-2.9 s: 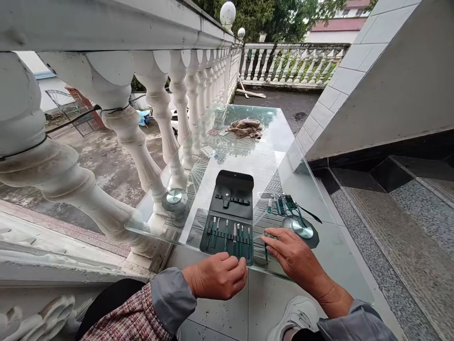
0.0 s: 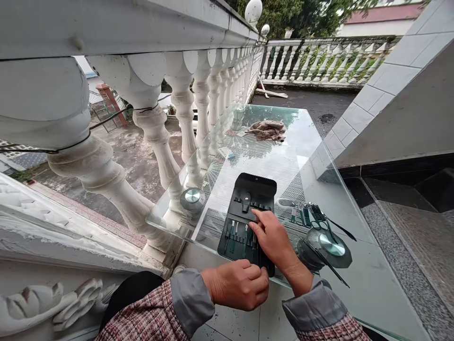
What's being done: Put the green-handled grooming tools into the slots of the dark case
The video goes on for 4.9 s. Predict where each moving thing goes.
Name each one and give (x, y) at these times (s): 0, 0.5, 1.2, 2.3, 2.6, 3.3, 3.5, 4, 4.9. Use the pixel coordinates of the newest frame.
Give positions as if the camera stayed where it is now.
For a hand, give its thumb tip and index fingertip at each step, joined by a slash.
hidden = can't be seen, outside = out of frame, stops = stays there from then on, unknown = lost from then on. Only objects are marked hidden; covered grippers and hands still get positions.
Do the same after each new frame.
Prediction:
slim green-handled grooming tool: hidden hidden hidden hidden hidden (297, 244) (290, 240) (262, 224) (256, 234)
right hand: (253, 221)/(249, 211) (254, 223)/(246, 222) (259, 233)/(248, 225) (324, 253)/(322, 260) (325, 251)/(322, 255) (301, 246)/(303, 255) (292, 239)/(287, 227) (259, 223)/(262, 208) (254, 223)/(252, 216)

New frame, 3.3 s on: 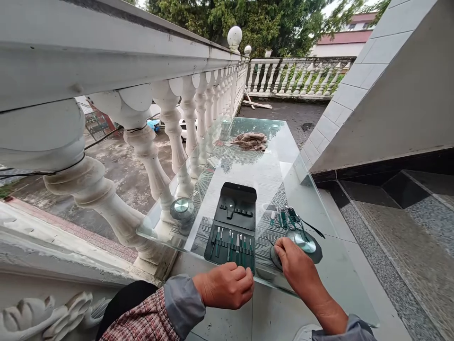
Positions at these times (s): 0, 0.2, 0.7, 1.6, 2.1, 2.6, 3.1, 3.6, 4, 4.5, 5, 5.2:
slim green-handled grooming tool: (273, 245) (266, 242) (243, 229) (238, 239) (237, 240) (236, 242) (235, 243) (234, 250) hidden hidden hidden hidden
slim green-handled grooming tool: (301, 266) (301, 266) (301, 266) (301, 266) (301, 266) (301, 266) (301, 266) (301, 266) (301, 266) (294, 253) (288, 241) (271, 240)
left hand: (248, 290)/(251, 283) (248, 290)/(250, 284) (246, 291)/(248, 285) (247, 289)/(249, 284) (247, 290)/(249, 285) (247, 290)/(248, 285) (246, 291)/(248, 285) (248, 294)/(249, 286) (246, 292)/(247, 285) (248, 293)/(249, 285) (253, 295)/(254, 287) (257, 296)/(258, 290)
right hand: (276, 246)/(278, 254) (267, 241)/(265, 230) (240, 228)/(244, 214) (237, 228)/(236, 222) (238, 228)/(236, 229) (241, 231)/(235, 233) (242, 232)/(234, 231) (241, 236)/(232, 238) (289, 231)/(287, 231) (292, 250)/(294, 257) (287, 237)/(287, 239) (270, 236)/(266, 227)

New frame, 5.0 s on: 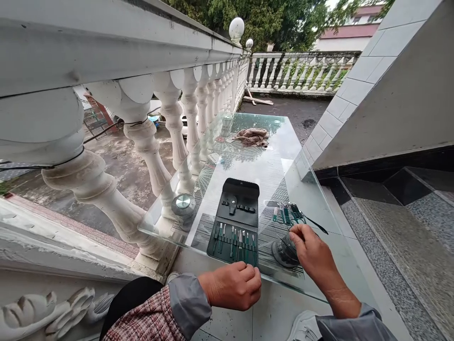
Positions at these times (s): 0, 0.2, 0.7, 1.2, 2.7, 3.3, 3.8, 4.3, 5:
slim green-handled grooming tool: (292, 237) (276, 236) (256, 232) (254, 236) (251, 247) hidden hidden hidden hidden
slim green-handled grooming tool: hidden hidden hidden hidden hidden hidden (298, 240) (248, 237) (232, 236)
left hand: (257, 290)/(257, 282) (261, 292)/(261, 285) (264, 289)/(265, 284) (265, 288)/(265, 283) (264, 299)/(263, 289) (262, 300)/(262, 291) (262, 300)/(261, 293) (260, 302)/(257, 296) (256, 302)/(251, 300)
right hand: (291, 233)/(291, 235) (274, 232)/(269, 223) (256, 222)/(254, 217) (255, 222)/(254, 219) (259, 238)/(247, 238) (296, 247)/(298, 253) (297, 237)/(298, 243) (247, 229)/(244, 222) (233, 220)/(234, 218)

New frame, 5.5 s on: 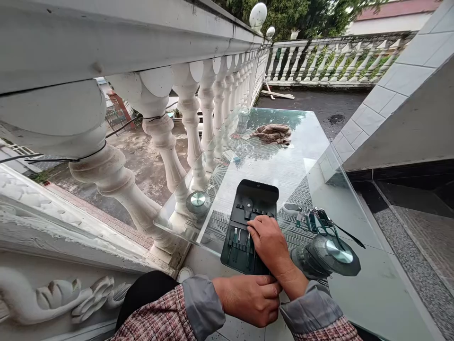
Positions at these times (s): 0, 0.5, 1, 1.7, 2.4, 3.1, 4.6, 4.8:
slim green-handled grooming tool: hidden hidden hidden hidden (262, 237) (245, 239) (239, 236) (239, 227)
right hand: (250, 227)/(247, 226) (248, 235)/(239, 233) (261, 229)/(253, 220) (304, 248)/(306, 254) (260, 229)/(261, 221) (245, 226)/(244, 220) (242, 233)/(234, 227) (244, 224)/(239, 220)

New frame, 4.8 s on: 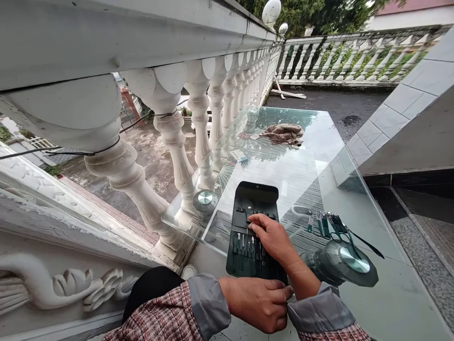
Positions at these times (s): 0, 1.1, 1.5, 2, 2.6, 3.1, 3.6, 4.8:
slim green-handled grooming tool: (248, 227) (248, 237) (247, 242) (248, 243) hidden hidden hidden hidden
left hand: (282, 317)/(276, 315) (282, 317)/(274, 317) (281, 315)/(273, 315) (282, 316)/(273, 316) (282, 326)/(281, 325) (279, 315)/(277, 315) (279, 313)/(280, 310) (244, 241)/(246, 241)
right hand: (253, 225)/(247, 220) (254, 227)/(247, 230) (253, 232)/(247, 236) (253, 230)/(247, 234) (259, 256)/(246, 253) (262, 265)/(247, 257) (259, 271)/(247, 267) (260, 267)/(254, 277)

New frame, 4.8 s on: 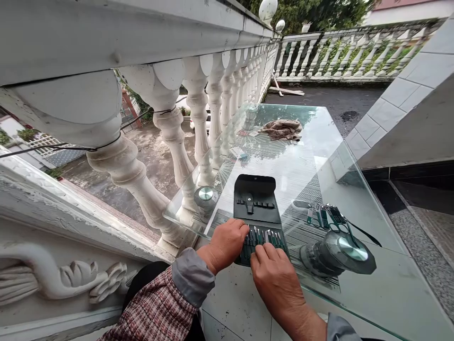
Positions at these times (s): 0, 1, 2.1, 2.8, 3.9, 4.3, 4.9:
dark grooming kit case: (257, 221) (259, 221) (264, 228) stops
left hand: (244, 233)/(246, 233) (245, 233)/(245, 234) (256, 244)/(252, 247) (258, 244)/(256, 242) (265, 252)/(258, 256) (267, 255)/(262, 258) (269, 259)/(268, 259)
right hand: (261, 256)/(255, 267) (260, 261)/(256, 263) (271, 272)/(265, 268) (295, 268)/(292, 256) (276, 273)/(274, 274) (311, 259)/(303, 253) (302, 262)/(295, 257)

